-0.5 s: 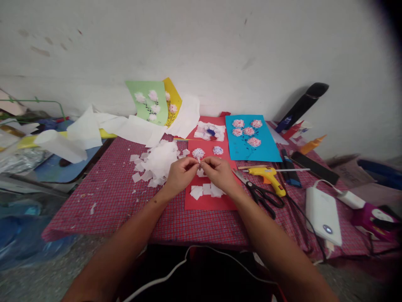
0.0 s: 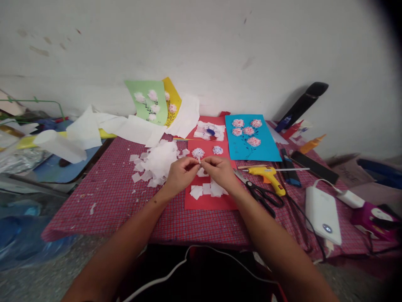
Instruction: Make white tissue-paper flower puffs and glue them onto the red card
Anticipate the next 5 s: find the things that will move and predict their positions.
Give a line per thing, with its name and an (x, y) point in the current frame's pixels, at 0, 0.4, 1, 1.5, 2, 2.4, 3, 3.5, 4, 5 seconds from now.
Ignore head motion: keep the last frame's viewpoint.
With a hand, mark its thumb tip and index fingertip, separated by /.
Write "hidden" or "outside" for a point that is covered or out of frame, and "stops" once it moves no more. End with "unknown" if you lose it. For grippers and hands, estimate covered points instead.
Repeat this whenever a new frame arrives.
white tissue-paper square: (200, 162) (200, 162) (199, 162) (198, 162) (198, 162) (197, 158) (193, 155) (191, 161) (189, 167) (191, 173)
white tissue-paper square: hidden hidden hidden hidden hidden (206, 157) (206, 157) (203, 159) (203, 162) (198, 164)
left hand: (199, 165)/(200, 165) (200, 167)/(200, 166) (196, 164)/(197, 167) (196, 161)/(196, 166) (195, 161)/(196, 166) (193, 158)/(193, 162) (189, 154)/(188, 158) (186, 159)/(185, 159) (195, 164)/(193, 157) (199, 165)/(197, 166)
right hand: (203, 163)/(204, 169) (202, 164)/(203, 169) (201, 164)/(203, 170) (201, 162)/(202, 169) (200, 165)/(201, 163) (209, 156)/(211, 160) (207, 155)/(211, 160) (206, 156)/(207, 160) (205, 160)/(204, 159) (202, 166)/(201, 168)

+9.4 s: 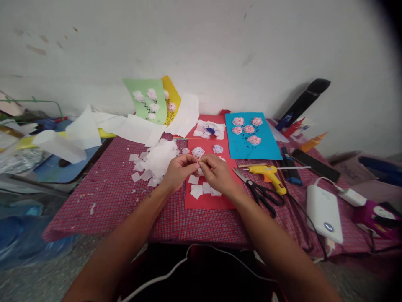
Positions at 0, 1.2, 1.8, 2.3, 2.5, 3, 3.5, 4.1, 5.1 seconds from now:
white tissue-paper square: (199, 162) (200, 162) (200, 160) (200, 161) (199, 161) (199, 161) (201, 160) (212, 152) (203, 168)
left hand: (200, 166)/(197, 164) (197, 165)/(199, 164) (199, 165)/(198, 165) (199, 165)/(197, 163) (198, 164)/(196, 164) (199, 163)/(196, 165) (194, 160)/(191, 161) (188, 156)/(184, 157) (200, 169)/(202, 169)
right hand: (201, 163)/(203, 170) (201, 162)/(202, 165) (200, 164)/(203, 167) (201, 165)/(203, 170) (201, 165)/(203, 169) (201, 164)/(204, 168) (210, 161)/(210, 162) (218, 156)/(219, 158) (215, 157)/(211, 159)

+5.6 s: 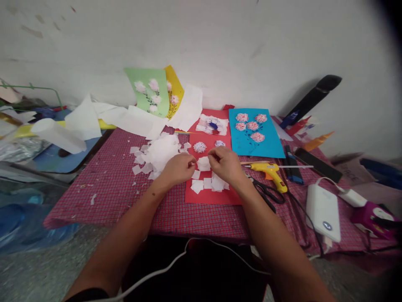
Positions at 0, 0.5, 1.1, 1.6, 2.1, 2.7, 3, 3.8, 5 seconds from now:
white tissue-paper square: (196, 174) (196, 175) (199, 159) (201, 155) (202, 159) (201, 158) (201, 158) (201, 160) (200, 165)
left hand: (193, 167)/(197, 168) (192, 176)/(195, 175) (198, 160)/(194, 161) (199, 157)/(194, 154) (201, 159)/(201, 157) (200, 158)/(199, 157) (201, 159)/(200, 157) (198, 158)/(196, 159) (201, 159)/(198, 161)
right hand: (212, 156)/(209, 158) (213, 155)/(209, 157) (204, 157)/(203, 161) (205, 154)/(207, 160) (205, 156)/(205, 161) (204, 159)/(202, 161) (204, 159)/(203, 162) (205, 158)/(204, 155) (203, 158)/(205, 166)

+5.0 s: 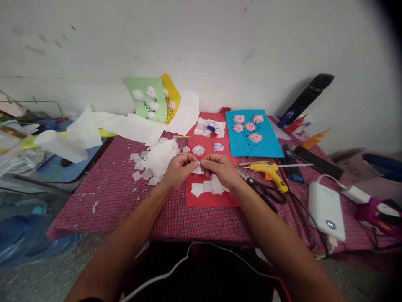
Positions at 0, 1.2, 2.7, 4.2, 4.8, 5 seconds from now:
left hand: (199, 163)/(196, 165) (200, 164)/(198, 164) (196, 158)/(196, 160) (200, 171)/(207, 166) (190, 157)/(192, 155) (192, 163)/(197, 163)
right hand: (201, 162)/(203, 169) (201, 163)/(203, 168) (205, 158)/(208, 165) (223, 150)/(218, 149) (209, 182)/(206, 185) (218, 154)/(216, 158)

